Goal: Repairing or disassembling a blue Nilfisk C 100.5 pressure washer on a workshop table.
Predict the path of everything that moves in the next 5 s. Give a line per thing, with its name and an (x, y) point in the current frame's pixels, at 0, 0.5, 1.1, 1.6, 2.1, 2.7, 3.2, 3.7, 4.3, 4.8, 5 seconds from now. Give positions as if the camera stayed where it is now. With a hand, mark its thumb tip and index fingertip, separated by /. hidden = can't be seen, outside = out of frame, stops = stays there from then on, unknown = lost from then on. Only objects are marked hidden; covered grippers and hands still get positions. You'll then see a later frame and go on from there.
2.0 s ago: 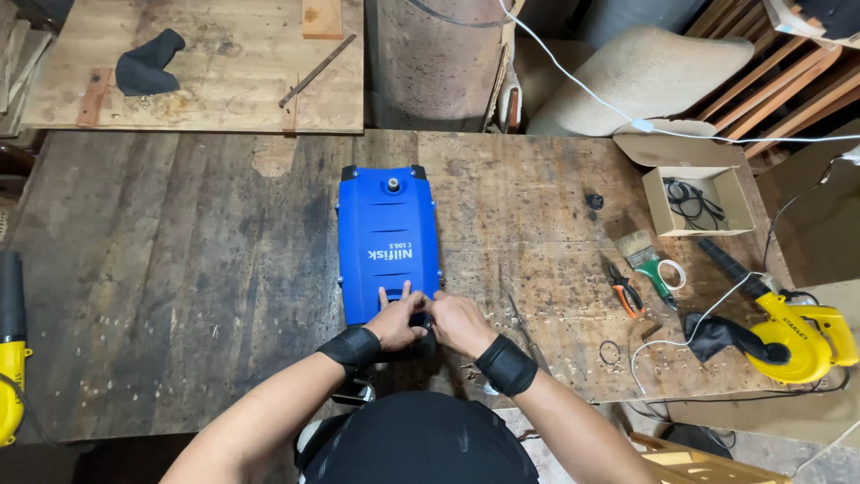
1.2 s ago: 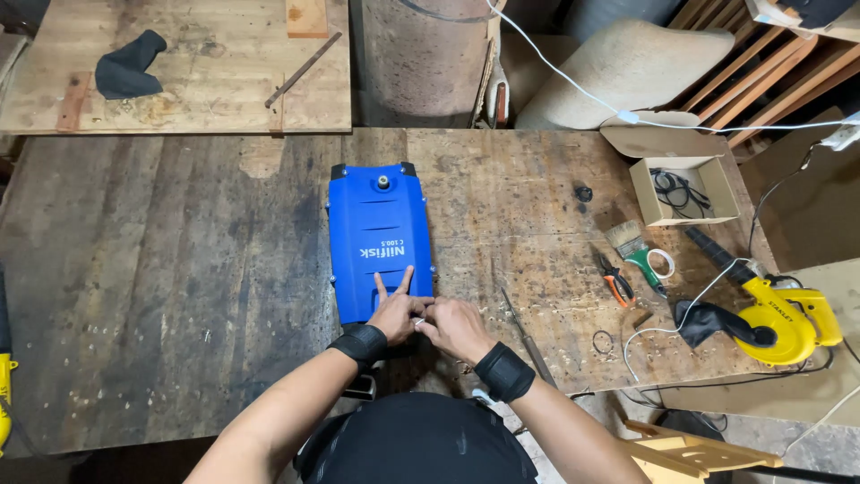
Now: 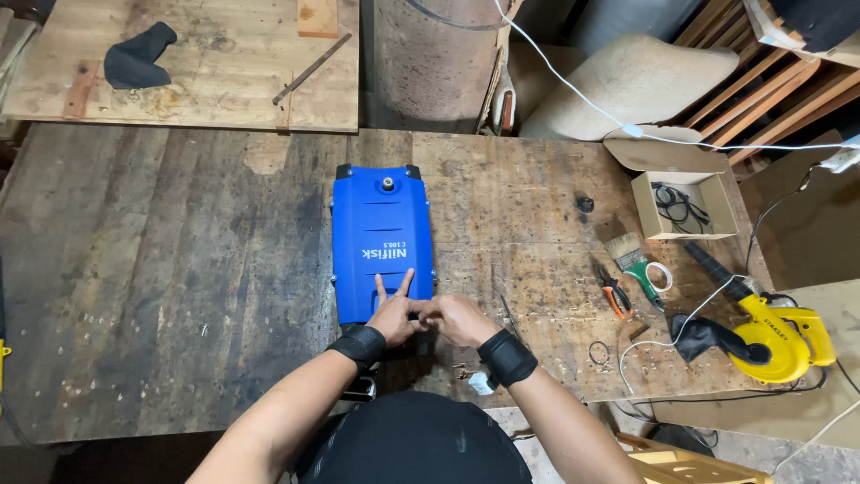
left hand: (427, 327)/(435, 315) (426, 322)/(434, 305) (420, 321)/(434, 311) (418, 320)/(437, 309) (422, 328)/(423, 328) (427, 326)/(434, 312) (425, 328)/(426, 321) stops

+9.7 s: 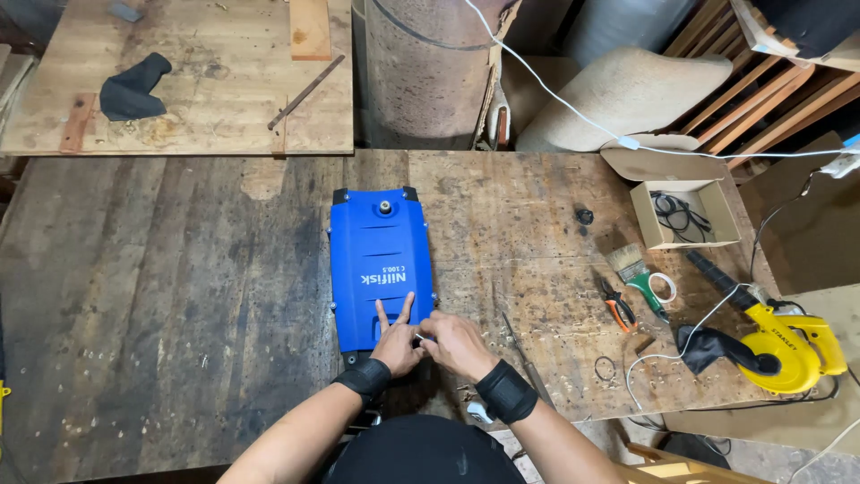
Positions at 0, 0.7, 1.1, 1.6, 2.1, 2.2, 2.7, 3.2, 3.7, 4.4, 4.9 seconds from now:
small metal hex key: (421, 337) hidden hidden hidden hidden hidden hidden (425, 350) (439, 358) (450, 351) (418, 344)
left hand: (424, 349)/(425, 341) (423, 349)/(433, 338) (425, 351)/(430, 343) (425, 349)/(428, 341) (427, 346)/(435, 334) (429, 348)/(435, 336) (424, 350)/(432, 341) (419, 349)/(420, 347) (403, 352)/(408, 338) (436, 345)/(430, 338) (246, 333)/(238, 331)
right hand: (426, 344)/(423, 331) (422, 348)/(416, 332) (433, 338)/(422, 329) (425, 339)/(430, 330) (426, 342)/(416, 328) (430, 343)/(413, 328) (436, 349)/(424, 345) (443, 359)/(427, 350) (456, 367)/(449, 360) (460, 354)/(452, 349) (427, 341)/(421, 338)

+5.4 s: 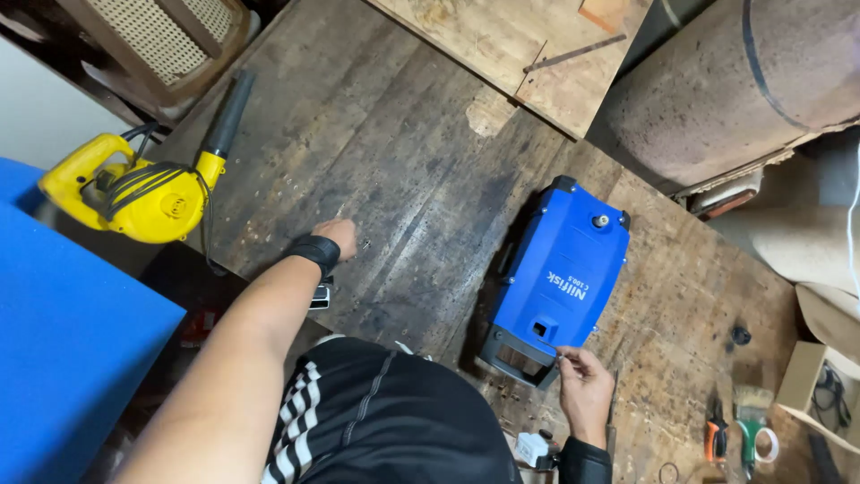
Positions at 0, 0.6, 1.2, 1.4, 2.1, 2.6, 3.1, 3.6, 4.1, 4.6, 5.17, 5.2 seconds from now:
small metal hex key: (554, 358) (542, 360) (550, 360) (549, 355) (589, 366) (588, 351) (593, 346) (587, 346) (588, 346) (581, 348) stops
left hand: (350, 242)/(347, 239) (359, 237)/(359, 233) (367, 245)/(367, 238) (377, 241)/(375, 233) (511, 326)/(542, 304) (507, 335)/(565, 326) (504, 339)/(569, 335) (510, 336)/(571, 336) stops
right hand: (563, 360)/(559, 352) (550, 372)/(550, 362) (553, 369)/(556, 361) (558, 369)/(561, 362) (603, 370)/(604, 363) (595, 351)/(598, 348) (594, 347)/(598, 343) (595, 344)/(598, 344) (591, 341)/(596, 341) (586, 345)/(581, 342) (577, 346)/(578, 341) (574, 346)/(574, 342)

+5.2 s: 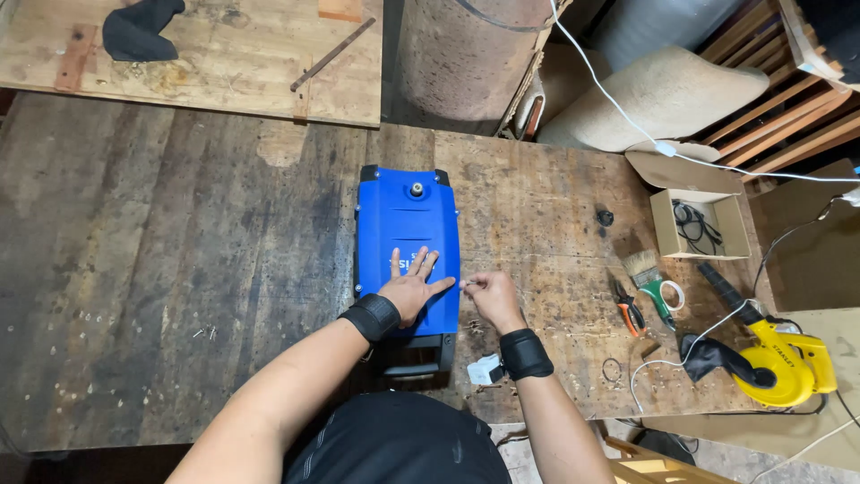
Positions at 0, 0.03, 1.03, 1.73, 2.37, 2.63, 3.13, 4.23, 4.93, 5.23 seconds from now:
small metal hex key: (465, 284) (465, 283) (461, 280) (467, 283) (462, 286) (444, 310) (458, 316) (475, 282) stops
right hand: (463, 286)/(464, 282) (461, 288)/(461, 284) (461, 276)/(475, 295) (470, 285)/(474, 283) (462, 276)/(460, 294) (453, 294)/(454, 299) (461, 301)/(466, 292) (490, 283)/(485, 278) stops

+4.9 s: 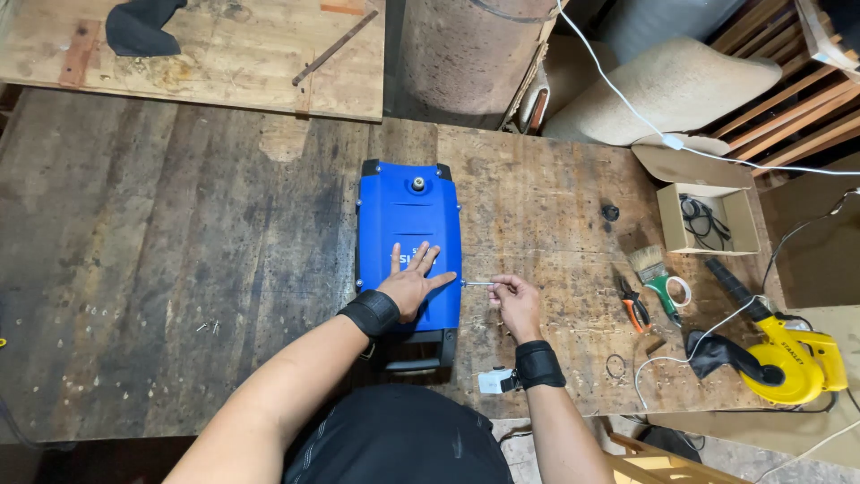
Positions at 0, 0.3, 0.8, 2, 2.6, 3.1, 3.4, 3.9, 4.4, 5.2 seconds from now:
small metal hex key: (480, 282) (479, 279) (478, 280) (477, 254) (452, 263) (442, 293) (456, 294) (474, 284) (469, 270) (451, 297)
left hand: (405, 304)/(455, 274) (403, 305)/(455, 274) (400, 309)/(443, 254) (399, 314)/(443, 255) (402, 311)/(438, 244) stops
right hand: (496, 285)/(492, 280) (496, 280)/(492, 275) (495, 281)/(490, 276) (472, 260)/(478, 241) (456, 270)/(448, 253) (440, 297)/(438, 292) (456, 304)/(452, 297) (484, 293)/(480, 283) (469, 274)/(468, 266) (454, 297)/(460, 283)

